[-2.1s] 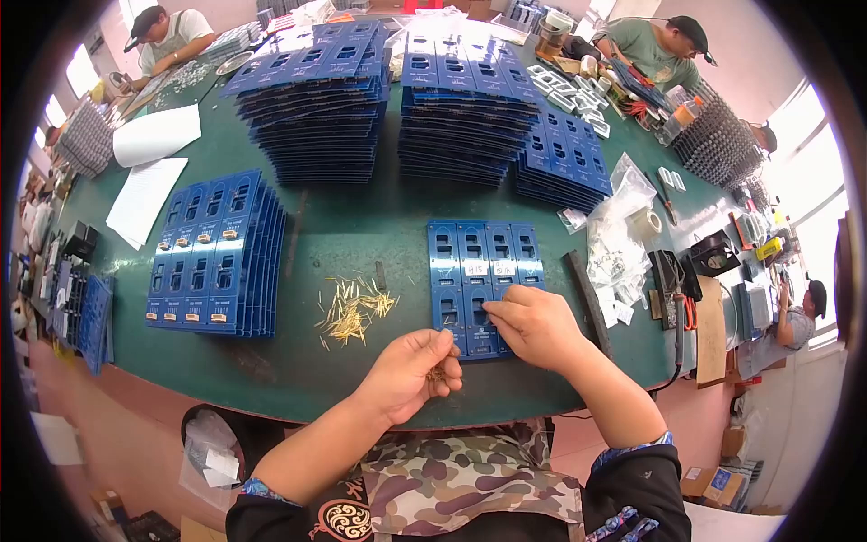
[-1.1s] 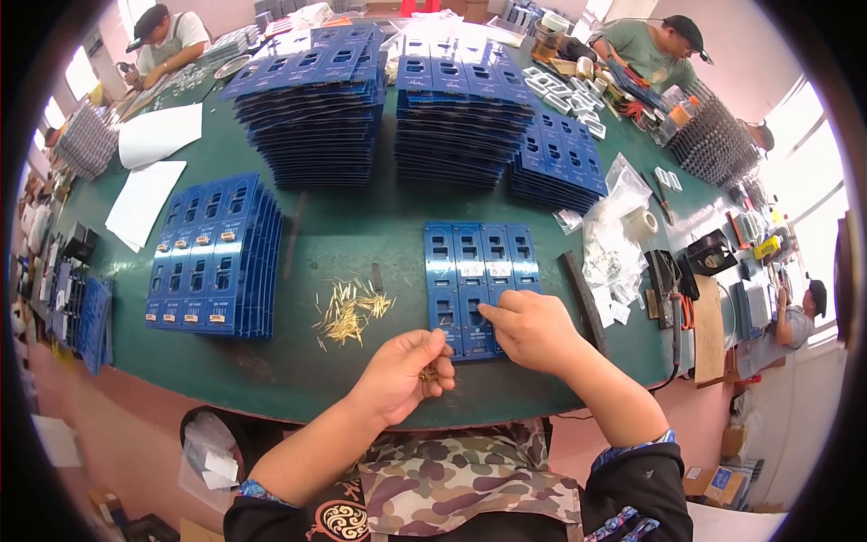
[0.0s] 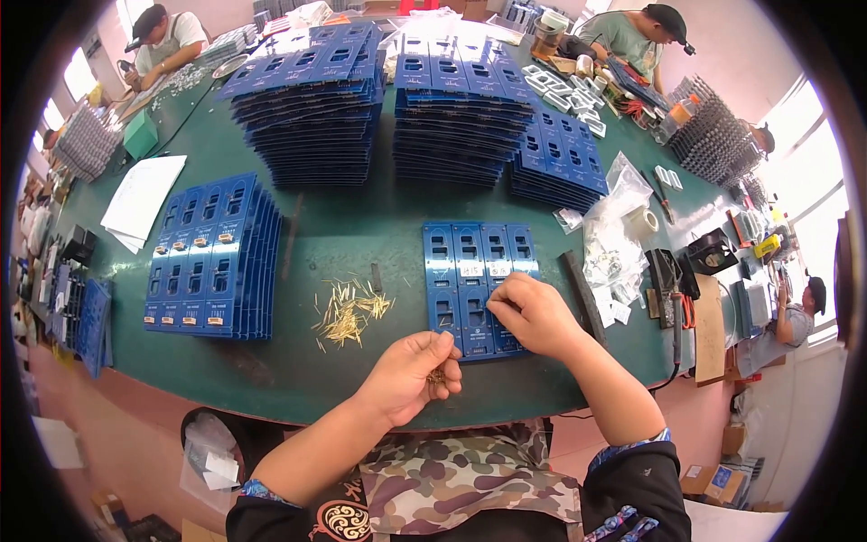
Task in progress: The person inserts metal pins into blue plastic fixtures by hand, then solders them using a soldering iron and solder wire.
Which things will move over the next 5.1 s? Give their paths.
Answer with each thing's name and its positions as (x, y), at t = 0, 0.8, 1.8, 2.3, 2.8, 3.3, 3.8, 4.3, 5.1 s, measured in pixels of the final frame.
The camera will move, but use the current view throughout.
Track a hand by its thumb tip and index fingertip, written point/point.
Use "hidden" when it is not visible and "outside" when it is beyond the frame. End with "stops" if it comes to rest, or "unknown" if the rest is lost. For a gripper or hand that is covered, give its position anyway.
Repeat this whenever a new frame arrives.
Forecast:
bunch of gold metal pins: (436, 378) (436, 376) (401, 345) (417, 371) (425, 385) (440, 378) (442, 379) (438, 382) (435, 382)
left hand: (443, 333)/(453, 354) (442, 333)/(452, 354) (397, 318)/(413, 313) (423, 342)/(436, 344) (434, 357)/(447, 357) (444, 355)/(460, 351) stops
right hand: (495, 308)/(498, 304) (495, 323)/(490, 312) (501, 299)/(504, 299) (491, 302)/(497, 302) (489, 304)/(494, 303) (488, 308)/(486, 300) (495, 319)/(485, 307) (500, 321)/(486, 301) (486, 294)/(485, 290)

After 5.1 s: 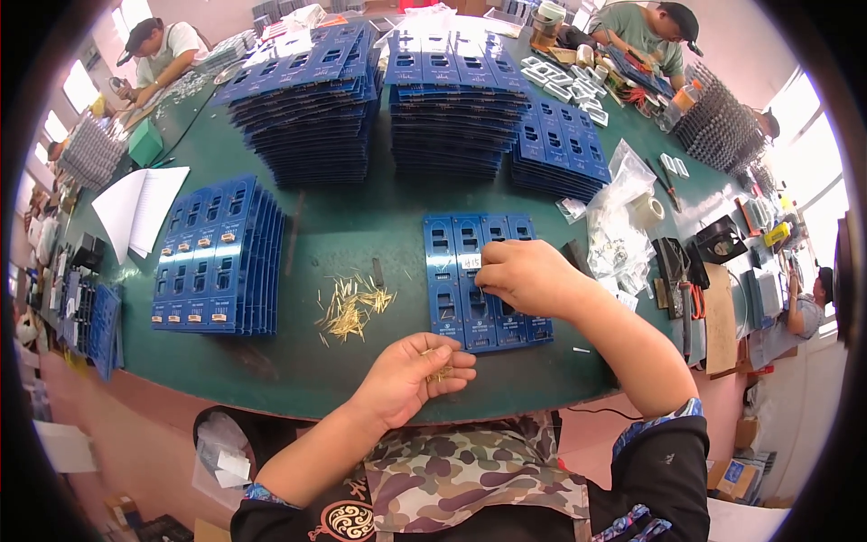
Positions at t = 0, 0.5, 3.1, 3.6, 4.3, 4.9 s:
bunch of gold metal pins: (438, 375) (440, 374) hidden (444, 371) (454, 381) (455, 384)
right hand: (489, 286)/(487, 283) (492, 297)/(495, 292) (490, 281)/(492, 277) (481, 342)/(481, 335) (481, 356)/(480, 349) (494, 297)/(497, 296)

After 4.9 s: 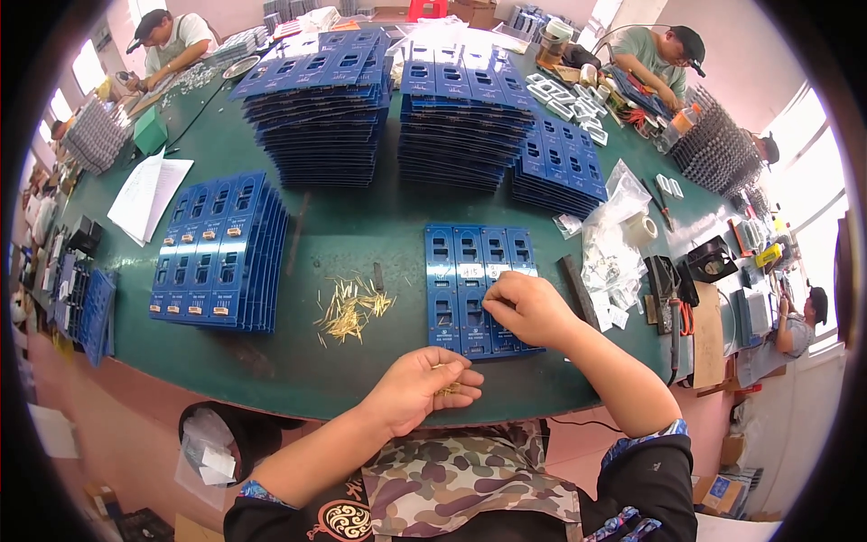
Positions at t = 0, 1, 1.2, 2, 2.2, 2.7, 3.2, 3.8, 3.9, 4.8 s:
bunch of gold metal pins: (448, 389) (444, 390) (442, 390) (444, 389) (445, 388) (452, 393) (470, 396) (477, 397) (478, 397) (474, 390)
right hand: (490, 306)/(492, 305) (491, 306)/(492, 304) (486, 309)/(488, 307) (501, 325)/(485, 307) (502, 324)/(485, 307) (481, 370)/(471, 357) (500, 368)/(502, 363) (502, 371)/(509, 368) (506, 370)/(512, 367) (521, 338)/(527, 334)

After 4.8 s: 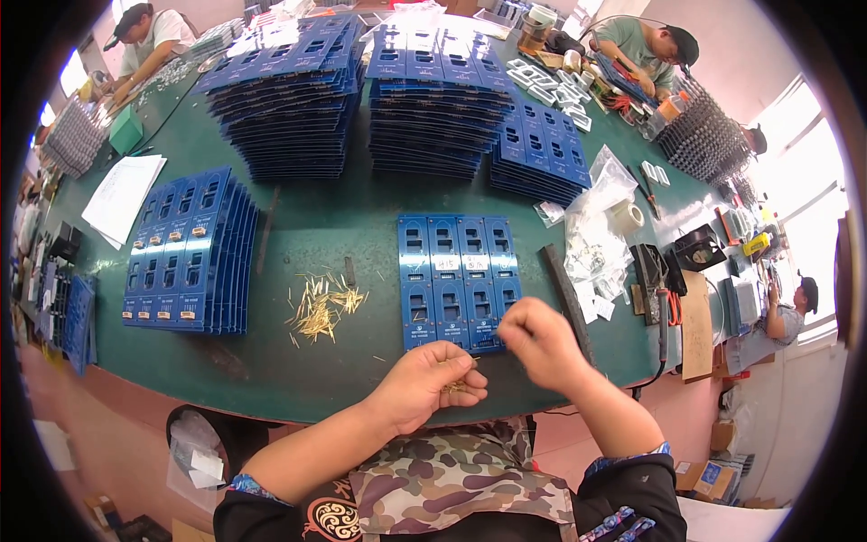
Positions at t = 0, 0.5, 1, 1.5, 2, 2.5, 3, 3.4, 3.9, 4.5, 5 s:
right hand: (502, 333)/(508, 328) (500, 315)/(503, 312) (495, 319)/(501, 316) (503, 328)/(499, 315) (500, 330)/(495, 318) (485, 362)/(489, 356) (502, 312)/(505, 309) (497, 316)/(499, 313) (502, 322)/(497, 310) (502, 330)/(497, 315) (482, 368)/(475, 358)

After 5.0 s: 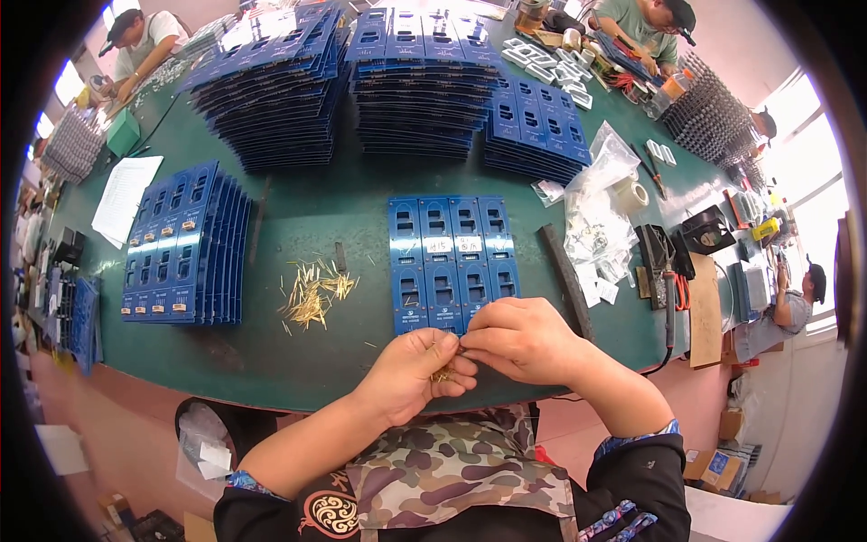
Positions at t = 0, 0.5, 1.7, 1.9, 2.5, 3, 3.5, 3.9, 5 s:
left hand: (448, 336)/(459, 352) (451, 335)/(469, 347) (440, 323)/(463, 354) (445, 329)/(462, 356) (467, 350)/(468, 374) (461, 355)/(472, 350) (457, 348)/(471, 352) (454, 353)/(469, 350) (445, 344)/(459, 345)
right hand: (477, 354)/(469, 344) (500, 283)/(504, 280) (495, 296)/(487, 285) (496, 300)/(485, 288) (475, 357)/(472, 354) (493, 284)/(496, 282) (491, 284)/(497, 282) (488, 289)/(490, 285) (476, 342)/(470, 329)

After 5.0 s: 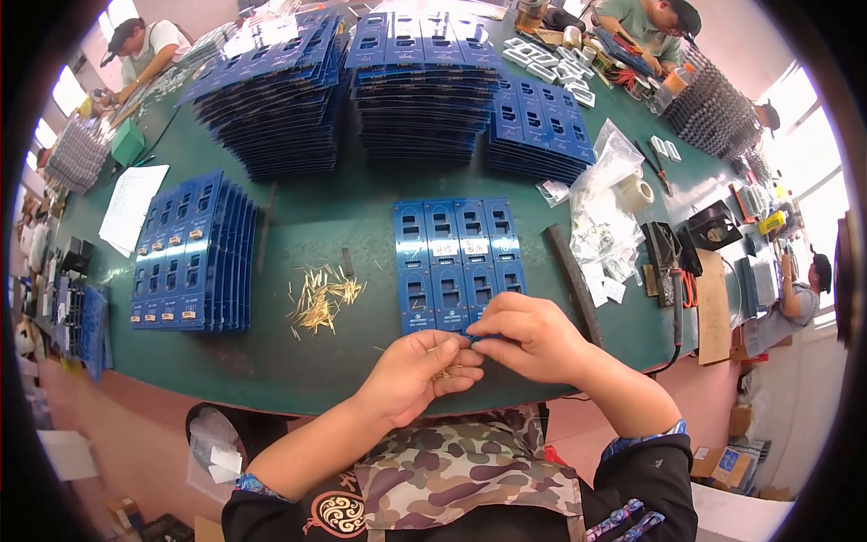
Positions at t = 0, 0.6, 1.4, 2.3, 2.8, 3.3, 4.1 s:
bunch of gold metal pins: (443, 373) (451, 369) (457, 378) (456, 374) (454, 372) (470, 369) (467, 381)
left hand: (453, 346)/(468, 347) (453, 339)/(464, 341) (464, 338)/(476, 356) (461, 345)/(476, 351) (460, 341)/(476, 350) (471, 335)/(492, 343) (477, 348)/(488, 360)
right hand: (484, 344)/(478, 331) (474, 358)/(475, 346) (507, 283)/(512, 281) (495, 284)/(498, 280) (498, 316)/(494, 300) (491, 343)/(492, 338) (529, 298)/(535, 298)

